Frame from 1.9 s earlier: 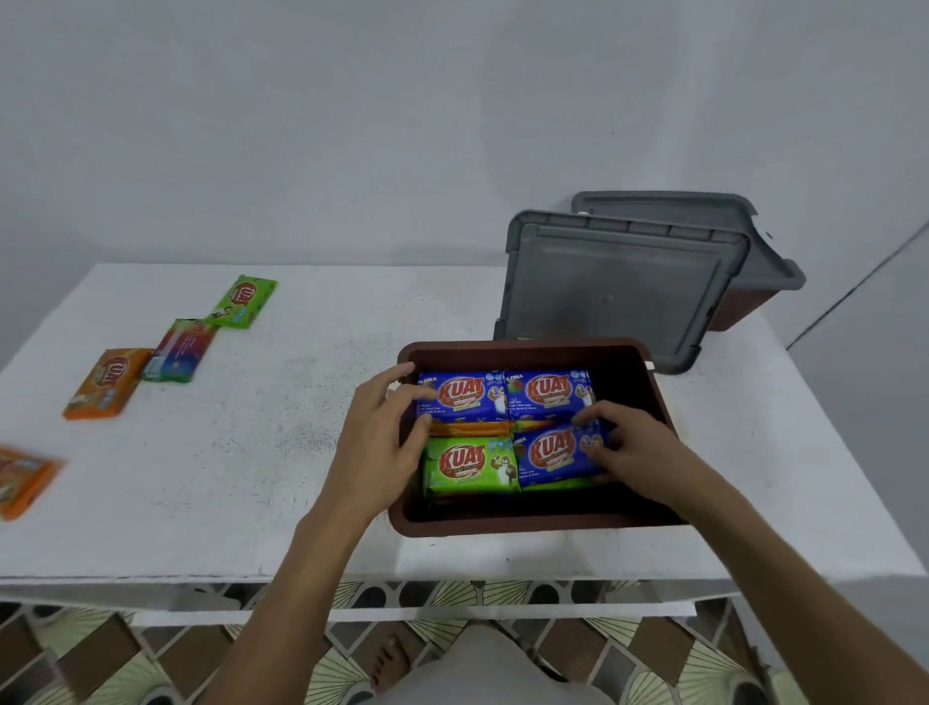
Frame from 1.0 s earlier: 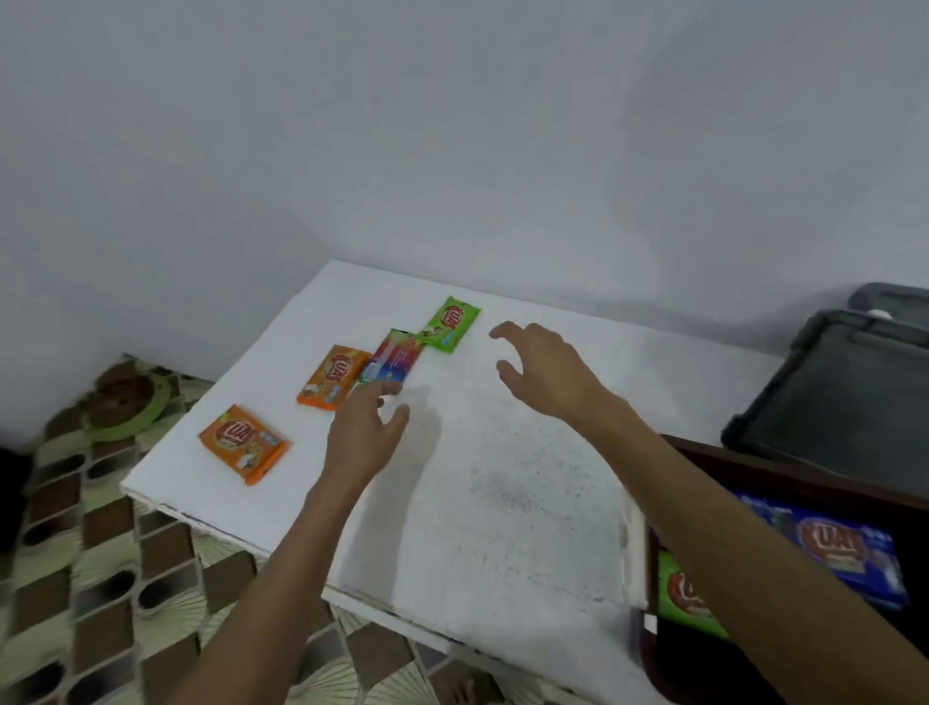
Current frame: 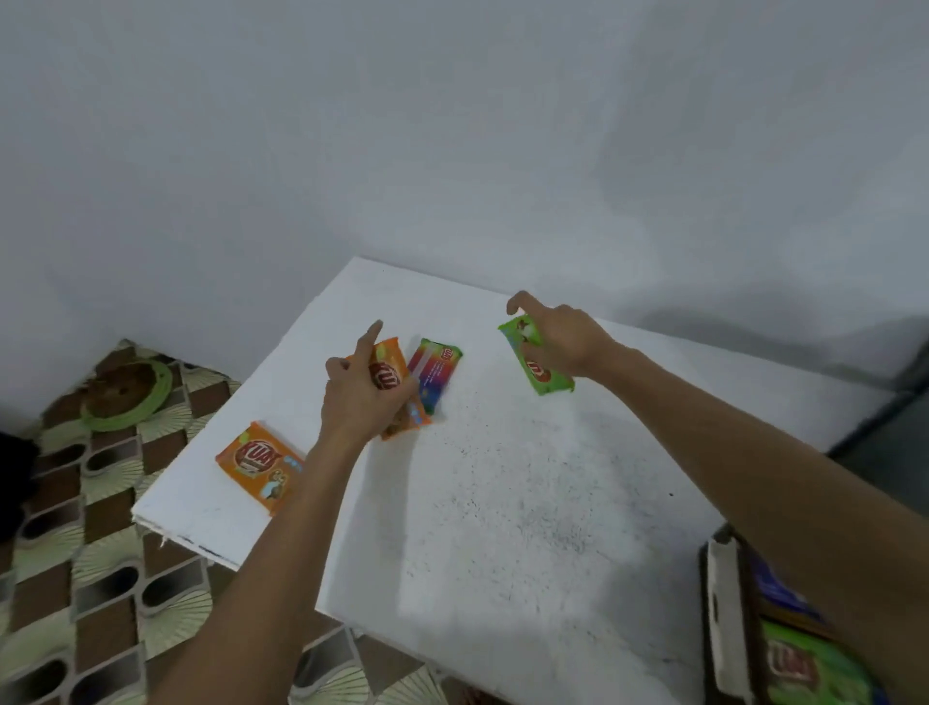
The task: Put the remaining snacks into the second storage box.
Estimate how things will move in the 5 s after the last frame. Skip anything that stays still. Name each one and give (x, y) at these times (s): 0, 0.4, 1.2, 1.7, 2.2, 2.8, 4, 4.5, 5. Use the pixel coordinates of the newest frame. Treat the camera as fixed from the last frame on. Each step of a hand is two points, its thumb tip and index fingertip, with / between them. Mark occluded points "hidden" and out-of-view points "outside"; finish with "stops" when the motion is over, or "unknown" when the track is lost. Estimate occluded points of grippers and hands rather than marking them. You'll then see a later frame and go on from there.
green snack packet: (536, 356) (693, 456) (809, 674) stops
orange snack packet: (393, 385) (567, 449) (798, 583) outside outside outside stops
rainbow snack packet: (431, 374) (431, 374) (431, 374) (431, 374) (431, 374) (431, 374) (465, 364) (788, 507) outside
orange snack packet: (263, 464) (263, 464) (263, 464) (263, 464) (263, 464) (263, 464) (269, 452) (556, 474) (732, 520)
left hand: (417, 373)/(379, 323) (557, 431)/(549, 392) (804, 598)/(787, 538) outside (809, 638)/(811, 588) (759, 632)/(760, 589) (314, 464)/(305, 448) (585, 496)/(575, 447) (733, 538)/(747, 497)
right hand: (523, 341)/(516, 314) (708, 427)/(688, 410) (846, 700)/(820, 647) outside outside (928, 610)/(916, 564) (486, 363)/(469, 341) (842, 514)/(816, 466) outside

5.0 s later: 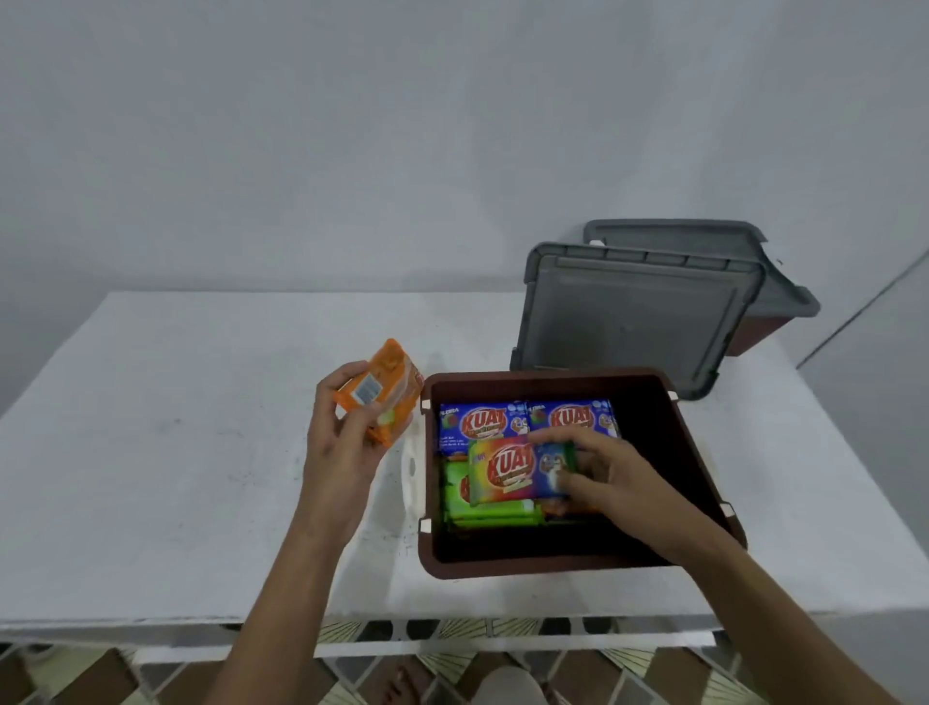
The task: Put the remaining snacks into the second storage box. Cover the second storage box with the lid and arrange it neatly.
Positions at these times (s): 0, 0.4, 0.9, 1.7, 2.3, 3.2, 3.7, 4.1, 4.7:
rainbow snack packet: (520, 468) (492, 482) (492, 488) (492, 488) (492, 488) (492, 488) (492, 488) hidden hidden
orange snack packet: (382, 391) (421, 412) (474, 418) (601, 473) (593, 485) (593, 485) (593, 485) hidden hidden
gray box lid: (636, 317) (636, 317) (636, 317) (636, 317) (636, 317) (624, 290) (586, 401) (566, 459) (565, 466)
left hand: (378, 402)/(372, 367) (409, 420)/(407, 389) (461, 389)/(467, 348) (484, 426)/(474, 402) (501, 357)/(499, 341) (459, 250)/(491, 304) (465, 376)/(467, 366) (440, 451)/(418, 415) (442, 459)/(419, 421)
right hand: (553, 476)/(532, 441) (523, 484)/(503, 449) (475, 449)/(471, 373) (635, 461)/(614, 444) (662, 377)/(659, 347) (795, 286)/(740, 326) (709, 383)/(694, 370) (684, 442)/(675, 415) (693, 461)/(697, 434)

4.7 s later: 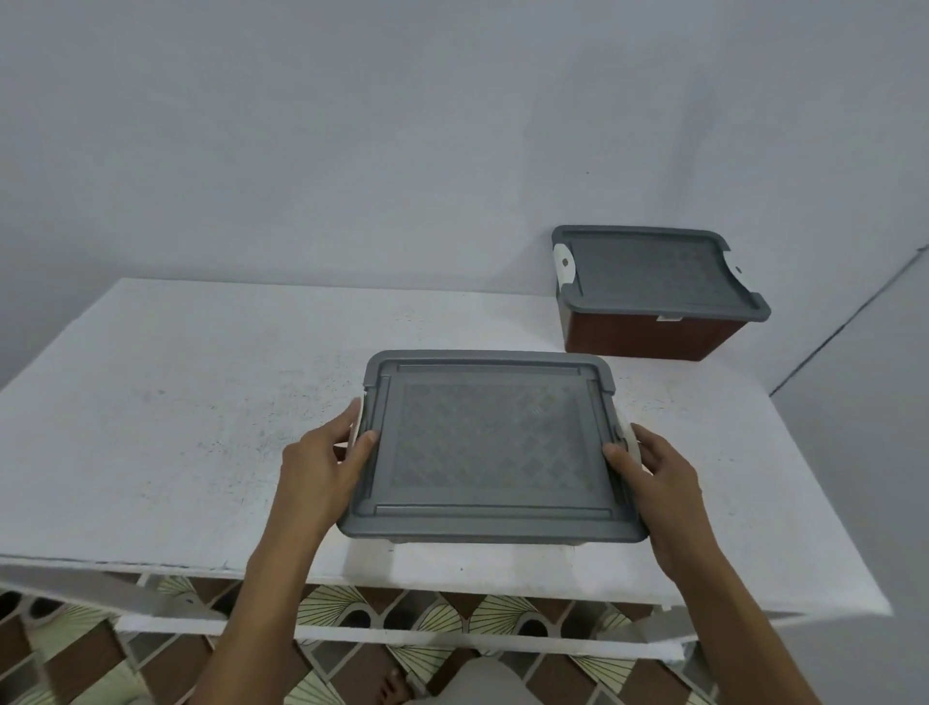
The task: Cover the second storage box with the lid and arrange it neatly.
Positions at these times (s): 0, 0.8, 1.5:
gray box lid: (491, 443) (493, 439) (686, 393)
brown storage box: (491, 480) (493, 473) (688, 437)
left hand: (372, 427)/(359, 394) (376, 417)/(380, 390) (593, 378)/(580, 349)
right hand: (609, 443)/(622, 422) (597, 440)/(614, 390) (790, 387)/(799, 357)

